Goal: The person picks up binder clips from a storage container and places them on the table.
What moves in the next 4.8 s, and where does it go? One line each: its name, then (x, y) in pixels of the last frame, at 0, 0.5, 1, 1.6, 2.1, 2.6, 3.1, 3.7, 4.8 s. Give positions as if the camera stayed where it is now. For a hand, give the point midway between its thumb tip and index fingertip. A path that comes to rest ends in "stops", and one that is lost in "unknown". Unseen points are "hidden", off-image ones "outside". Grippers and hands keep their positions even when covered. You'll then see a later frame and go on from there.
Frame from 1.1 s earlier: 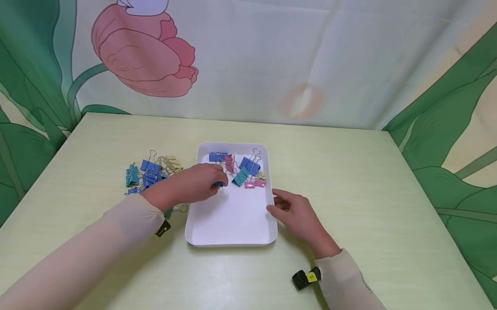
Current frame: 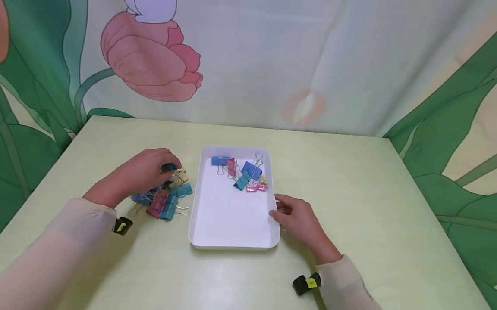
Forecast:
teal binder clip: (169, 167) (152, 175) (150, 178) hidden hidden hidden hidden hidden hidden
left hand: (180, 171) (166, 177) (166, 182) (172, 177) (187, 174) (201, 170) (219, 166) (230, 164) (232, 167)

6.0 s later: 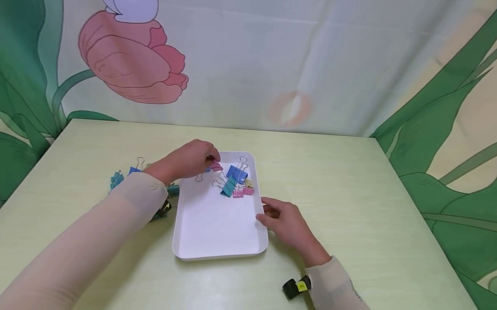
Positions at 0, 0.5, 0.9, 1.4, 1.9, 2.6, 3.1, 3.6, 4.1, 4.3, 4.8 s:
pink binder clip: (216, 166) (215, 160) (204, 159) (180, 164) (159, 163) (147, 164) (150, 175) (149, 188) hidden hidden hidden
left hand: (216, 163) (212, 158) (201, 159) (180, 162) (159, 163) (148, 163) (153, 171) (155, 178) (160, 177) (163, 176) (173, 177)

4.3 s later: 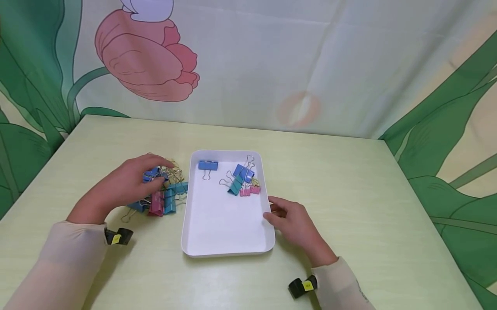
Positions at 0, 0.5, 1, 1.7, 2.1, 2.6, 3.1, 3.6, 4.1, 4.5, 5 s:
left hand: (173, 172) (182, 173) (196, 169) (228, 163) (235, 163) (236, 162) (242, 172) (243, 171) (246, 169) (243, 166) (239, 160)

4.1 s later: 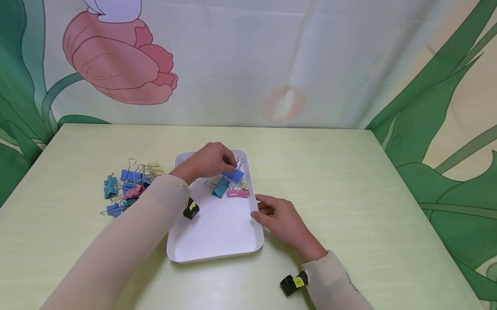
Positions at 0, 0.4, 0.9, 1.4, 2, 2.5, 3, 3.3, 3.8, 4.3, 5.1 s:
blue binder clip: (234, 175) (232, 172) (228, 167) (216, 166) (187, 169) (160, 170) (145, 169) (145, 168) (145, 170) (145, 178) (152, 183)
left hand: (233, 169) (230, 165) (225, 160) (212, 160) (184, 163) (159, 164) (147, 162) (146, 162) (147, 164) (150, 169) (156, 170)

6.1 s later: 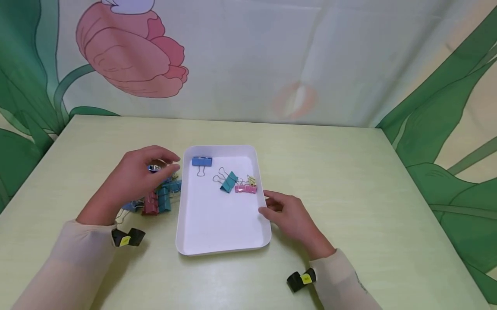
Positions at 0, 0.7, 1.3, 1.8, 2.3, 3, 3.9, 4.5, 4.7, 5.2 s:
teal binder clip: (229, 182) (229, 182) (229, 182) (232, 181) (233, 183) (233, 175) (231, 169) (218, 169) (208, 168) (184, 169)
left hand: (183, 163) (216, 165) (232, 168) (232, 178) (229, 181) (233, 175) (234, 170) (221, 170) (213, 170) (193, 169)

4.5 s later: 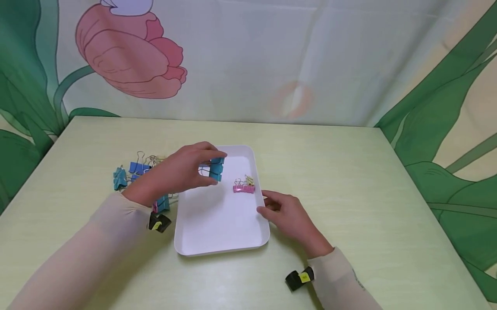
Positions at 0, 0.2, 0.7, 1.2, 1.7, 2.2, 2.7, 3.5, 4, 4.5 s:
teal binder clip: (217, 169) (206, 168) (183, 169) (166, 170) (145, 174) (142, 180) (144, 183) (148, 187) hidden hidden
left hand: (220, 170) (212, 169) (192, 168) (175, 170) (159, 174) (156, 178) (161, 180) (163, 178) (171, 173) (186, 169)

